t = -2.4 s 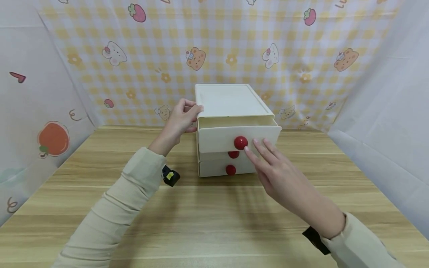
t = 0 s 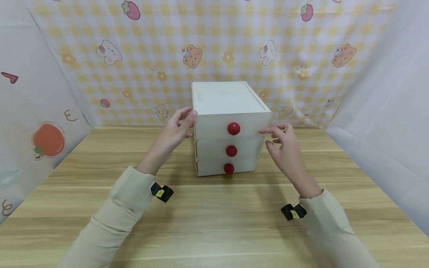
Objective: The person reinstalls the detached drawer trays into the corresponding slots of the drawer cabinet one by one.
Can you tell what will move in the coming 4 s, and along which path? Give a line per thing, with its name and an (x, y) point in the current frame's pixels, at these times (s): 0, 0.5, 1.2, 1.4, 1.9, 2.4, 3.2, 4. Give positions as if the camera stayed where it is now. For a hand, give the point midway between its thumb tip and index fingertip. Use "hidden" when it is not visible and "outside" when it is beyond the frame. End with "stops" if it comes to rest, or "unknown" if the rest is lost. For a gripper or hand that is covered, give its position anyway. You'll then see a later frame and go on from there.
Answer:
cream drawer tray with red knob: (233, 126) (233, 126) (228, 125) (227, 125) (227, 123) (227, 122) (227, 119) (227, 117)
cream three-drawer cabinet: (231, 128) (231, 128) (227, 127) (226, 127) (226, 125) (226, 124) (225, 121) (226, 120)
left hand: (192, 110) (194, 129) (190, 127) stops
right hand: (261, 137) (260, 136) (256, 137) (256, 138) (255, 139) (255, 138) (252, 137) (250, 136)

